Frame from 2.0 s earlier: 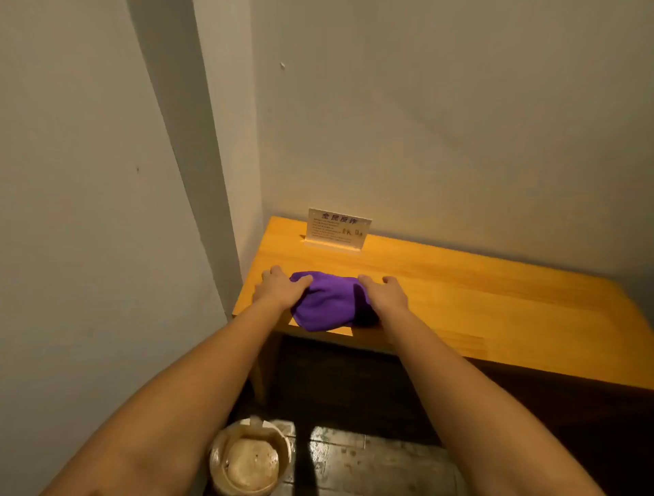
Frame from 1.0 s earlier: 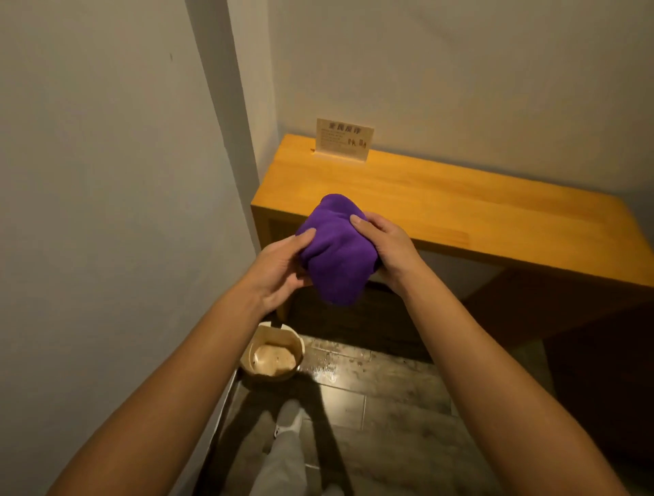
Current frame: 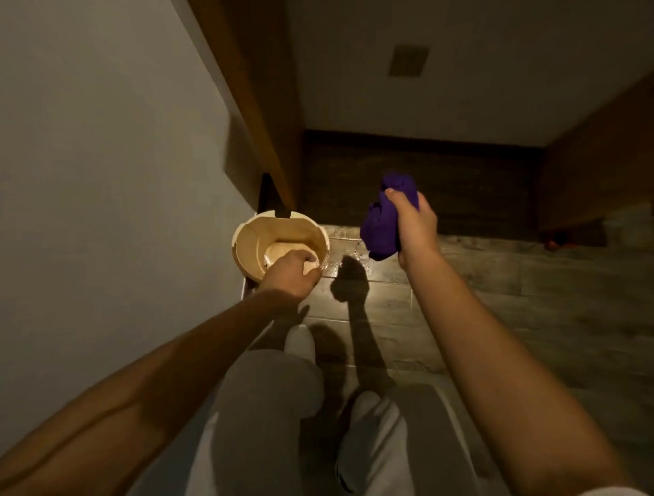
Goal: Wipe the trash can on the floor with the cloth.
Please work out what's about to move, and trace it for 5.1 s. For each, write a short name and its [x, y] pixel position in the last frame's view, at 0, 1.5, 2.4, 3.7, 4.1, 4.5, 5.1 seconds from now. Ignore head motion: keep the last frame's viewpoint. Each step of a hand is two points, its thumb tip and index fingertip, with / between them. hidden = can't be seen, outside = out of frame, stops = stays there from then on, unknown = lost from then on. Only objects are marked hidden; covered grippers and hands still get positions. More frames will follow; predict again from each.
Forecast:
purple cloth: [388, 217] [360, 242] [373, 251] [364, 261] [372, 253] [340, 227] [348, 227]
beige plastic trash can: [280, 248] [321, 252] [332, 250] [321, 248] [323, 251] [321, 246] [314, 246]
left hand: [319, 266]/[314, 255] [304, 217]/[308, 222] [319, 225]/[318, 235] [306, 228]/[311, 220] [318, 229]/[324, 230] [322, 218]/[333, 223] [300, 216]/[308, 226]
right hand: [388, 194]/[394, 190] [360, 227]/[360, 224] [372, 243]/[375, 241] [371, 244]/[370, 243] [379, 241]/[383, 237] [334, 222]/[336, 209] [346, 225]/[351, 216]

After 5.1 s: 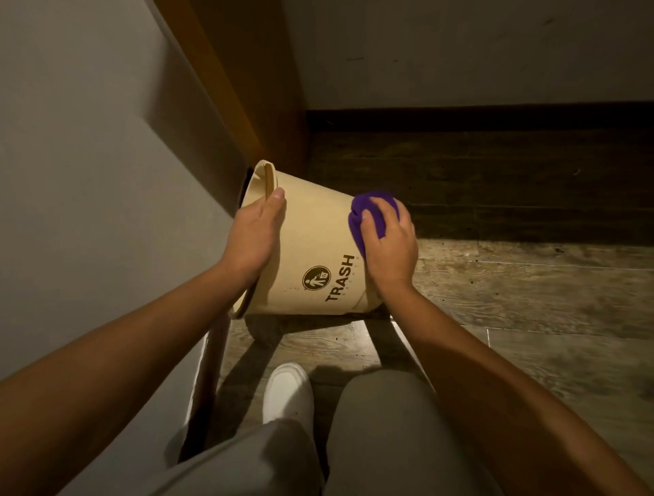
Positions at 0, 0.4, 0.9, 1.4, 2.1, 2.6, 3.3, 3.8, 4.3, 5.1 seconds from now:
purple cloth: [372, 221] [398, 252] [323, 211] [373, 250] [311, 226] [374, 244] [367, 253] [350, 256] [287, 226] [368, 256]
beige plastic trash can: [307, 245] [313, 245] [320, 233] [306, 247] [307, 248] [303, 243] [295, 256] [287, 260] [297, 264] [296, 264]
left hand: [278, 190]/[294, 210] [287, 188]/[307, 206] [290, 167]/[321, 199] [275, 203]/[295, 216] [272, 190]/[298, 208] [290, 205]/[295, 211] [313, 270]/[312, 238] [253, 213]/[277, 234] [257, 191]/[283, 215] [279, 223]/[281, 237]
right hand: [368, 213]/[376, 202] [404, 235]/[414, 223] [318, 211]/[327, 185] [381, 233]/[389, 220] [302, 230]/[313, 201] [375, 237]/[388, 216] [376, 232]/[383, 212] [356, 228]/[357, 208] [265, 224]/[280, 198] [363, 258]/[369, 239]

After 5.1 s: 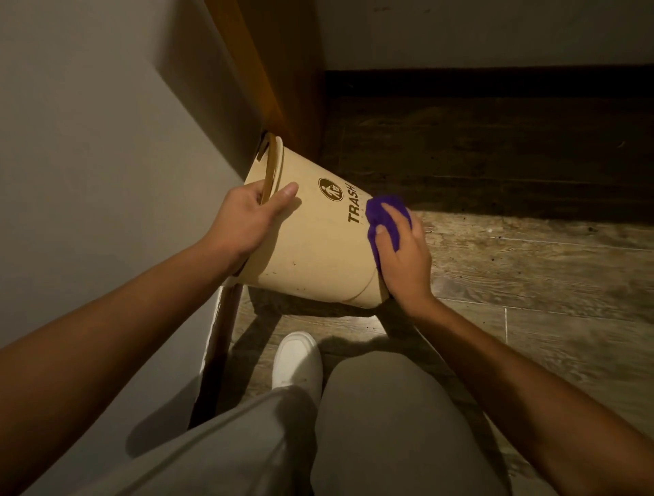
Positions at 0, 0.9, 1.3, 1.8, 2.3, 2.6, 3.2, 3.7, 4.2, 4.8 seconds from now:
purple cloth: [386, 225] [419, 292] [426, 216] [347, 203] [317, 201] [385, 201] [399, 262] [405, 254] [358, 182] [349, 188]
beige plastic trash can: [312, 227] [315, 228] [319, 226] [310, 218] [318, 216] [312, 214] [316, 215] [316, 211] [311, 207] [317, 228]
left hand: [295, 182]/[296, 198] [278, 157]/[272, 180] [276, 183]/[285, 189] [256, 168]/[282, 189] [268, 152]/[291, 181] [266, 149]/[277, 178] [302, 143]/[297, 127] [276, 157]/[298, 180] [302, 143]/[322, 178] [275, 143]/[283, 176]
right hand: [381, 227]/[388, 208] [410, 291]/[403, 259] [448, 181]/[457, 165] [328, 212]/[335, 179] [301, 219]/[307, 179] [376, 198]/[386, 178] [419, 222]/[419, 219] [421, 219]/[428, 212] [358, 166]/[369, 134] [334, 197]/[339, 171]

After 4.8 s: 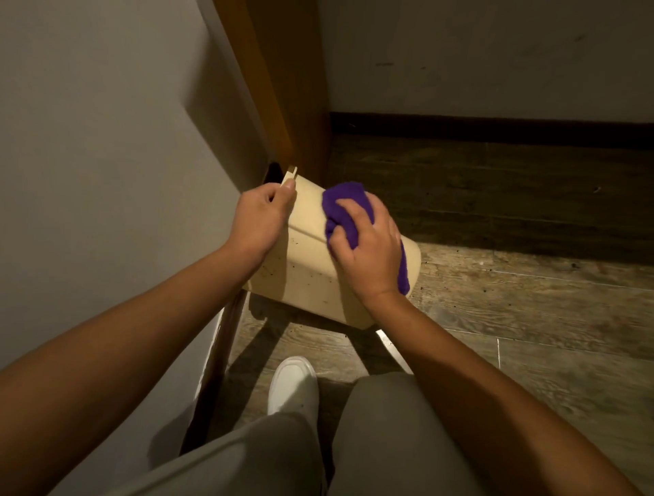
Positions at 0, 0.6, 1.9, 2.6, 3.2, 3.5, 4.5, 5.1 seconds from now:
purple cloth: [353, 220] [408, 238] [371, 226] [379, 237] [341, 222] [314, 221] [379, 257] [368, 240]
beige plastic trash can: [322, 256] [325, 260] [318, 252] [316, 252] [312, 248] [305, 251] [313, 244] [314, 249]
left hand: [288, 177]/[293, 206] [286, 184]/[297, 205] [291, 189]/[295, 190] [291, 190]/[292, 197] [289, 200]/[324, 215] [275, 185]/[326, 214] [303, 188]/[322, 215] [316, 208]/[298, 178]
right hand: [339, 228]/[344, 204] [401, 238]/[407, 220] [357, 235]/[367, 207] [362, 245]/[379, 217] [332, 231]/[341, 202] [307, 229]/[312, 200] [376, 245]/[387, 228] [366, 239]/[374, 218]

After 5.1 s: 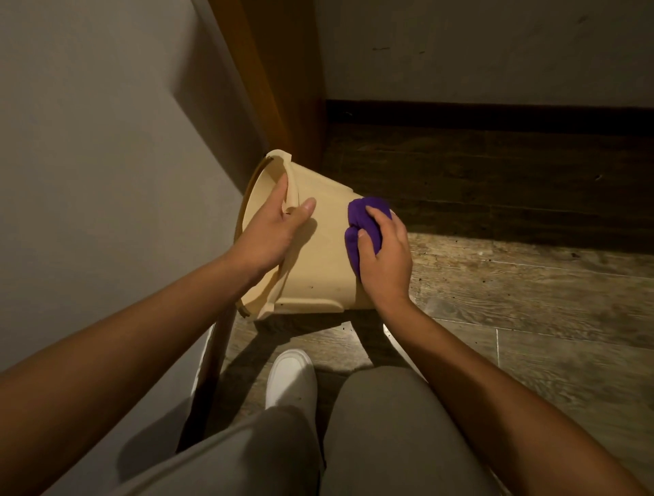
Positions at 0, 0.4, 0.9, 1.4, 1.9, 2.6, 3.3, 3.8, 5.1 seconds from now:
purple cloth: [366, 231] [367, 238] [349, 219] [348, 220] [407, 252] [321, 220] [421, 262] [418, 272] [392, 219]
beige plastic trash can: [310, 241] [305, 233] [329, 247] [326, 242] [330, 243] [328, 244] [328, 232] [330, 255] [322, 239]
left hand: [311, 198]/[293, 168] [319, 212]/[309, 171] [312, 218]/[297, 181] [285, 203]/[285, 189] [289, 207]/[292, 199] [272, 203]/[280, 209] [321, 172]/[313, 165] [300, 198]/[294, 169] [285, 186]/[281, 179]
right hand: [364, 230]/[372, 208] [366, 233]/[373, 213] [348, 217]/[355, 193] [338, 223]/[346, 200] [402, 254]/[411, 233] [309, 224]/[317, 200] [441, 222]/[441, 219] [438, 235]/[446, 229] [384, 219]/[392, 201]

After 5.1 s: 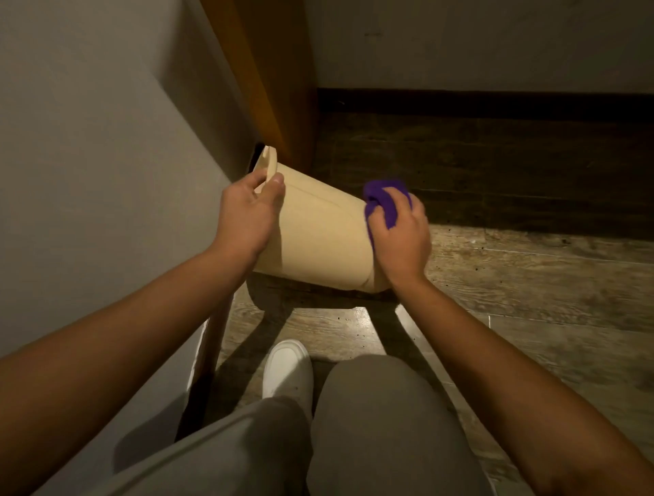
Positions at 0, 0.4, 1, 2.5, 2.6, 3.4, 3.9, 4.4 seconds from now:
purple cloth: [384, 207] [372, 214] [417, 256] [378, 219] [373, 212] [382, 240] [362, 211] [369, 191]
beige plastic trash can: [315, 227] [309, 224] [317, 221] [311, 221] [309, 218] [306, 213] [308, 220] [304, 210]
left hand: [276, 174]/[272, 168] [267, 168]/[265, 167] [256, 166]/[266, 176] [280, 162]/[280, 160] [282, 158]/[287, 161] [267, 141]/[268, 156] [327, 178]/[327, 158] [209, 208]/[187, 199]
right hand: [377, 206]/[385, 189] [365, 231]/[370, 202] [412, 257]/[420, 233] [372, 218]/[384, 192] [370, 208]/[382, 180] [372, 209]/[378, 193] [308, 142]/[345, 145] [317, 130]/[346, 122]

